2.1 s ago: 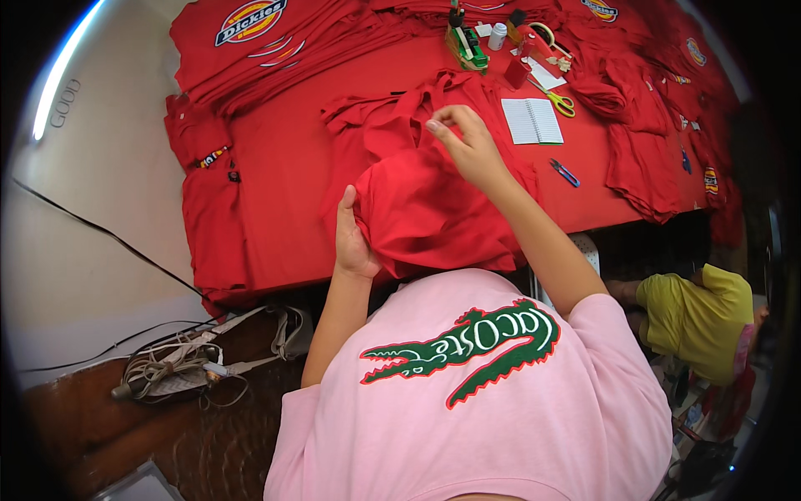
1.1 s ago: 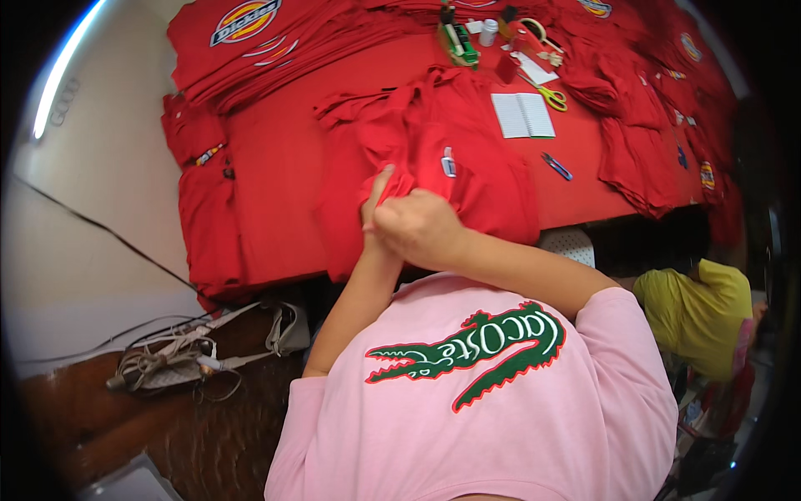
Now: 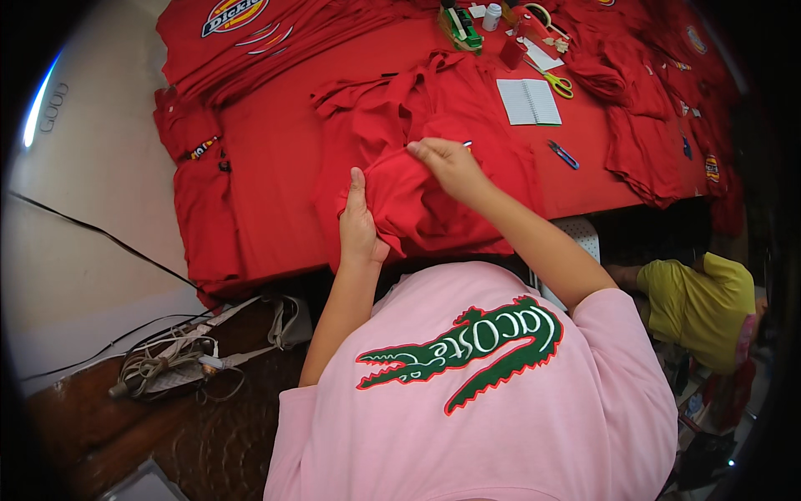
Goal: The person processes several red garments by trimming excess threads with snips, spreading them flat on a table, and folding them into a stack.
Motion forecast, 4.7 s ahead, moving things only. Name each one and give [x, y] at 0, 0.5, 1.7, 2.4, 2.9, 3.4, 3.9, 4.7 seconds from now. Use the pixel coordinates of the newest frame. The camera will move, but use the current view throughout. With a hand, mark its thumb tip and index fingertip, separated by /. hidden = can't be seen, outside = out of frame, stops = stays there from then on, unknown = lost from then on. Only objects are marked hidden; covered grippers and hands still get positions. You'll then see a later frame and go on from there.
red Dickies tank top: [413, 188] [411, 190] [423, 152] [423, 175] [490, 141] [474, 114] [467, 63] [424, 163]
left hand: [358, 170]/[389, 163] [377, 170]/[390, 162] [389, 170]/[407, 175] [336, 179]/[391, 159] [426, 193]/[400, 168] [246, 216]/[241, 188] [187, 169]/[172, 152] [345, 277]/[339, 278]
right hand: [410, 157]/[411, 166] [405, 167]/[412, 169] [389, 216]/[398, 212] [423, 263]/[440, 240] [662, 153]/[654, 115] unknown

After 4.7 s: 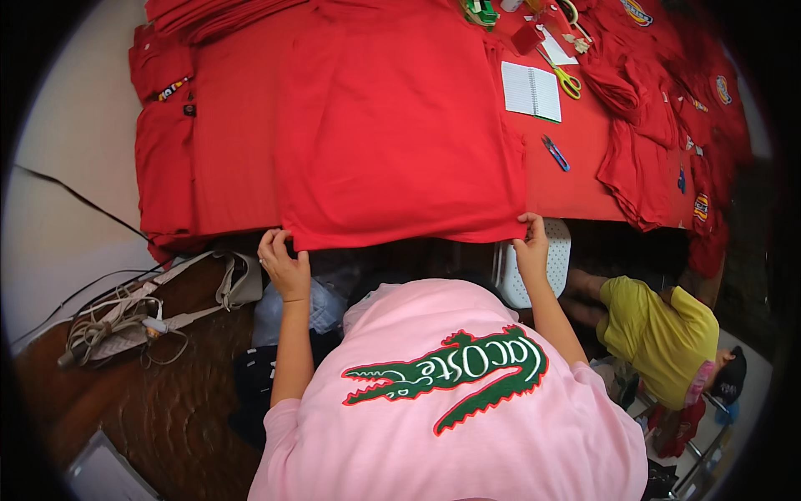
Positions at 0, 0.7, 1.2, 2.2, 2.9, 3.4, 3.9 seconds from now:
red Dickies tank top: [403, 132] [396, 131] [387, 128] [393, 125] [382, 97] [390, 129] [396, 142]
left hand: [298, 244]/[291, 245] [292, 235]/[288, 225] [281, 120]/[278, 123] [297, 50]/[315, 61] [225, 0]/outside [263, 151]/[267, 145] [275, 197]/[275, 202]
right hand: [515, 235]/[518, 221] [516, 193]/[511, 207] [483, 88]/[485, 91] [464, 41]/[466, 53] outside [502, 117]/[507, 107] [514, 161]/[515, 167]

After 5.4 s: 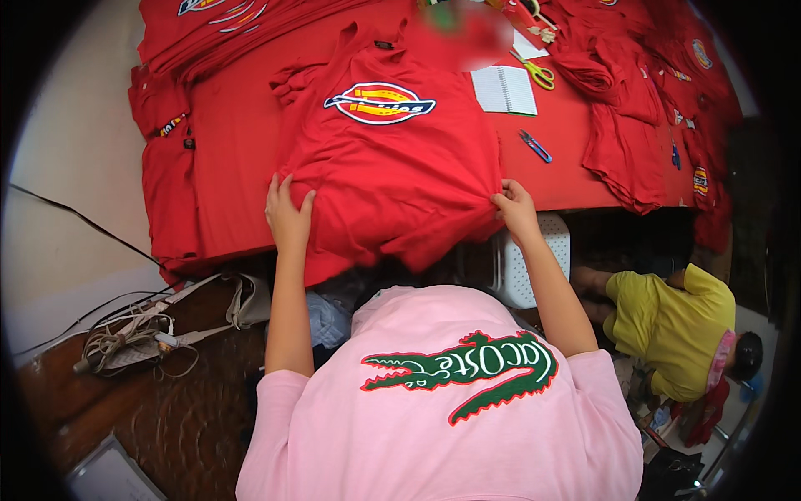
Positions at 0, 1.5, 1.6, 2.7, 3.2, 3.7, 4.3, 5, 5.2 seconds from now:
red Dickies tank top: [390, 157] [387, 182] [388, 184] [427, 325] [386, 251] [358, 125] [375, 144] [340, 108] [341, 117]
left hand: [310, 190]/[287, 176] [266, 90]/[281, 87] [264, 92]/[282, 88] [308, 328]/[339, 314] [167, 289]/[235, 261] [166, 73]/[251, 44] unknown
right hand: [493, 195]/[492, 182] [495, 104]/[487, 104] [506, 109]/[495, 105] [517, 296]/[494, 289] [603, 209]/[559, 199] [523, 8]/[475, 7] [491, 10]/[441, 25] [385, 118]/[374, 89] [380, 161]/[379, 106]

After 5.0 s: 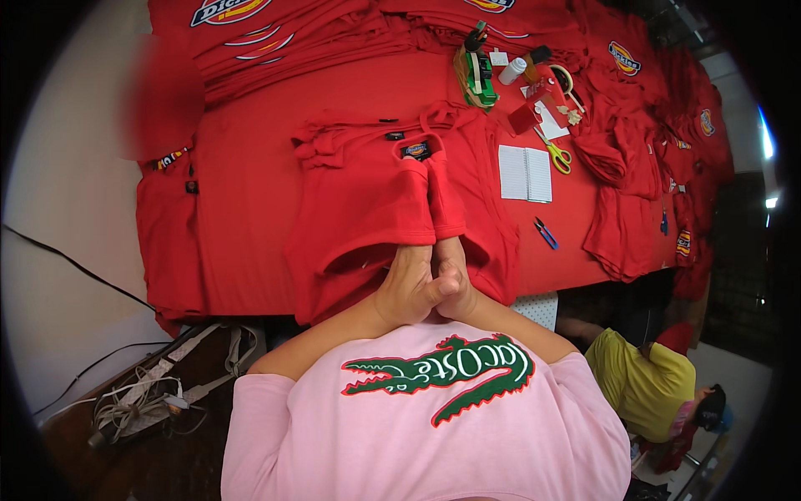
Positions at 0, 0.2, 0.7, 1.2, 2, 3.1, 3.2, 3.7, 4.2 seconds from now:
red Dickies tank top: [398, 225] [398, 235] [395, 236] [405, 232] [405, 231] [408, 255] [409, 255] [416, 269] [446, 278]
left hand: [454, 288]/[431, 203] [451, 308]/[432, 212] [452, 310]/[436, 212] [235, 138]/[317, 101] [277, 155]/[309, 166] [291, 276]/[288, 254] [286, 273]/[282, 252] [276, 286]/[270, 262] [192, 311]/[181, 305]
right hand: [458, 270]/[427, 195] [441, 300]/[429, 215] [425, 295]/[415, 225] [523, 134]/[505, 119] [491, 146]/[476, 150] [519, 256]/[530, 243] [519, 258]/[525, 248] [536, 273]/[548, 264] [613, 289]/[624, 282]

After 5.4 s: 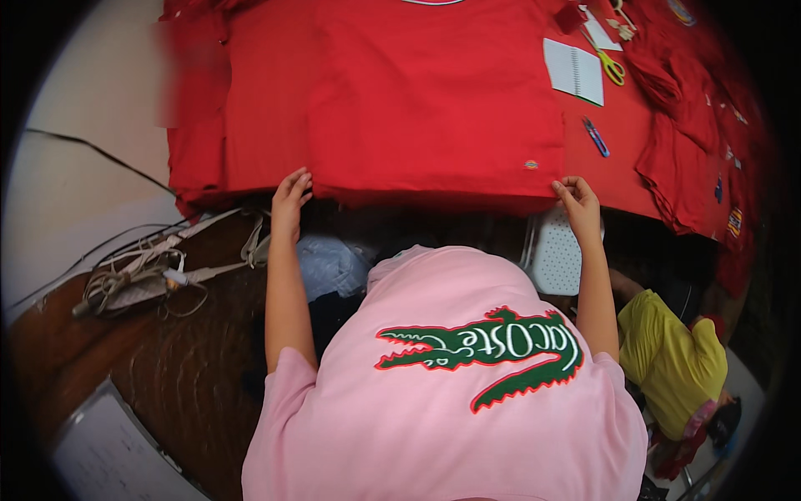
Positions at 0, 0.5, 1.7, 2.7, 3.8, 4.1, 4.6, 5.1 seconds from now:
red Dickies tank top: [418, 146] [418, 146] [418, 146] [418, 146] [418, 146] [435, 103] [434, 113] [438, 122]
left hand: [305, 175]/[306, 169] [302, 203]/[302, 201] [316, 140]/[326, 138] unknown
right hand: [557, 181]/[560, 185] [554, 215]/[558, 225] [556, 160]/[552, 165] unknown

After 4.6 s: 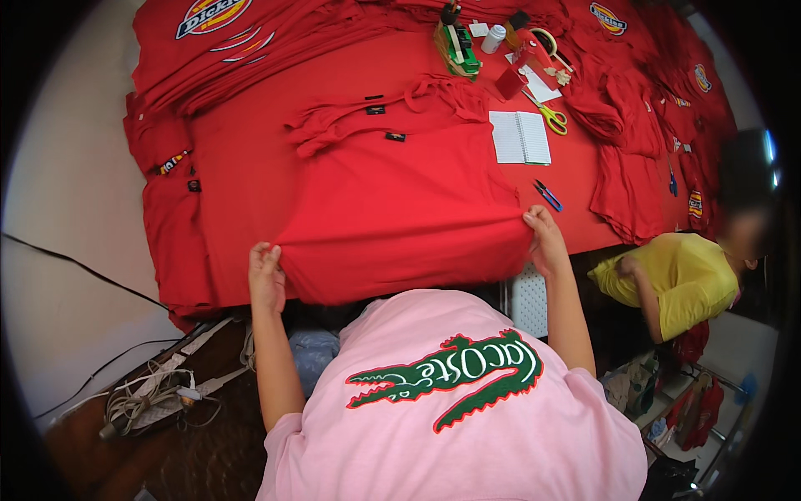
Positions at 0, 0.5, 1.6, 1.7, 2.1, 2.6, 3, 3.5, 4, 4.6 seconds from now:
red Dickies tank top: [400, 219] [405, 220] [398, 224] [399, 224] [397, 221] [403, 238] [402, 240] [397, 230] [402, 227] [419, 219]
left hand: [281, 251]/[274, 244] [307, 286]/[313, 287] [270, 151]/[266, 146] [271, 151]/[266, 145] [287, 164]/[280, 162] [365, 191]/[349, 172] [349, 184]/[339, 172] [282, 259]/[282, 256] [321, 289]/[310, 285] [370, 290]/[366, 279]
right hand: [525, 216]/[524, 216] [509, 260]/[506, 264] [504, 110]/[496, 109] [507, 112]/[500, 111] [364, 250]/[380, 217] [496, 263]/[499, 253] [485, 278]/[483, 273] [523, 201]/[530, 196] [461, 130]/[458, 118] [485, 184]/[495, 170]

